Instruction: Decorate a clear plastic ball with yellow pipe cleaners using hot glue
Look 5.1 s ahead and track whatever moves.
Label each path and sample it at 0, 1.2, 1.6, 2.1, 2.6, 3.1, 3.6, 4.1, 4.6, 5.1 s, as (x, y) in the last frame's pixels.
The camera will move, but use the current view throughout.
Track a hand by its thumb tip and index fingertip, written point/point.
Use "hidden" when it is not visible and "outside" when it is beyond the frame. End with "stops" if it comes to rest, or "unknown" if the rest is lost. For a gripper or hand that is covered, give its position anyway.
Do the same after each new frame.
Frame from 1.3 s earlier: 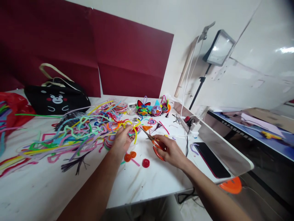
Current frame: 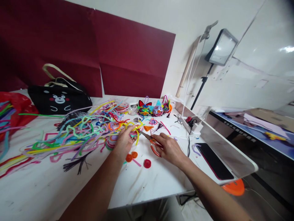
red-handled scissors: (153, 141) (157, 135) (156, 134) (154, 133) stops
right hand: (157, 146)/(150, 137) (158, 138)/(156, 131) (158, 135)/(156, 128) (156, 135)/(154, 129) (154, 136)/(153, 130) (155, 135)/(154, 128) (157, 133)/(155, 127) (157, 133)/(155, 127) (156, 134)/(155, 129) (156, 134)/(155, 129)

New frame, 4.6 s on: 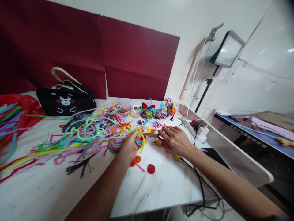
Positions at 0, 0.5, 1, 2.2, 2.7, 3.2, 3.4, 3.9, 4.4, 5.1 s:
red-handled scissors: (158, 136) (158, 136) (158, 136) (158, 137) (158, 138) (160, 137) (160, 138) (164, 152) (151, 150) (151, 150)
short yellow pipe cleaner piece: (143, 145) (144, 146) (144, 146) (144, 146) (148, 140) (147, 145) (143, 156) stops
right hand: (161, 138)/(159, 132) (161, 137)/(160, 133) (160, 137)/(160, 132) (160, 135)/(160, 135) (160, 136)/(161, 138) (160, 137)/(162, 136) (160, 139)/(163, 137) (168, 154)/(165, 151) (156, 147)/(150, 135) (154, 145)/(145, 136)

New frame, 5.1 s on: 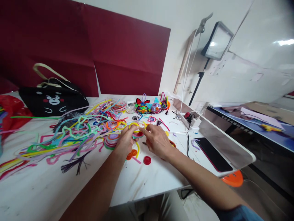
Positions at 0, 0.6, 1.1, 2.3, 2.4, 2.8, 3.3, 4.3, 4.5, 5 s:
clear plastic ball decorated with pipe cleaners: (137, 131) (137, 130) (137, 130) (136, 130) (135, 130) (134, 126) (132, 127) (132, 130) stops
left hand: (140, 127)/(136, 126) (141, 126)/(137, 125) (140, 125)/(136, 125) (139, 125)/(134, 126) (139, 125)/(132, 126) (139, 123)/(130, 124) (137, 125)/(129, 125) (134, 127)/(128, 129) stops
right hand: (148, 138)/(139, 130) (145, 136)/(139, 130) (147, 138)/(139, 131) (150, 138)/(145, 135) (152, 138)/(147, 135) (166, 143)/(162, 142) (163, 137)/(162, 139) (162, 151)/(159, 155) (168, 148)/(165, 150) (177, 141)/(172, 140)

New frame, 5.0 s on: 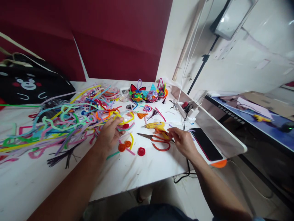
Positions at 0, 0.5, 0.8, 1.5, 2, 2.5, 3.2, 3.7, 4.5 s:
yellow hot glue gun: (158, 126) (158, 127) (158, 126) (163, 116) (155, 123) (150, 125) (148, 125) stops
right hand: (172, 133)/(167, 132) (160, 128)/(164, 131) (158, 134)/(165, 132) (164, 125)/(167, 127) (154, 134)/(159, 133) (149, 137)/(151, 127) (147, 136)/(149, 128) (147, 136)/(149, 131) (148, 136)/(151, 132)

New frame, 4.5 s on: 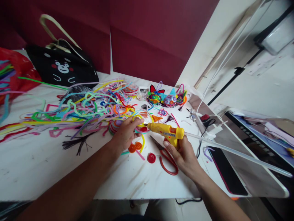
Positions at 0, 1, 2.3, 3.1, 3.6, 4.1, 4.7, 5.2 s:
yellow hot glue gun: (168, 131) (168, 134) (174, 129) (173, 134) (178, 137) stops
right hand: (165, 143)/(169, 139) (165, 145)/(165, 138) (174, 138)/(175, 141) (172, 133)/(172, 128) (149, 126)/(152, 121) (148, 126)/(152, 122) stops

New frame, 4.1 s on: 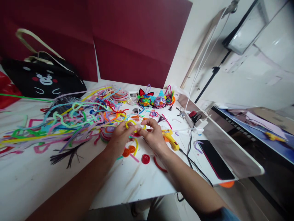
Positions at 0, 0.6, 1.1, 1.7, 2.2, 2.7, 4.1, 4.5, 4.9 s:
left hand: (139, 126)/(132, 127) (137, 125)/(133, 127) (133, 124)/(131, 127) (136, 123)/(131, 127) (136, 124)/(130, 125) (138, 124)/(130, 126) (139, 127)/(133, 127) stops

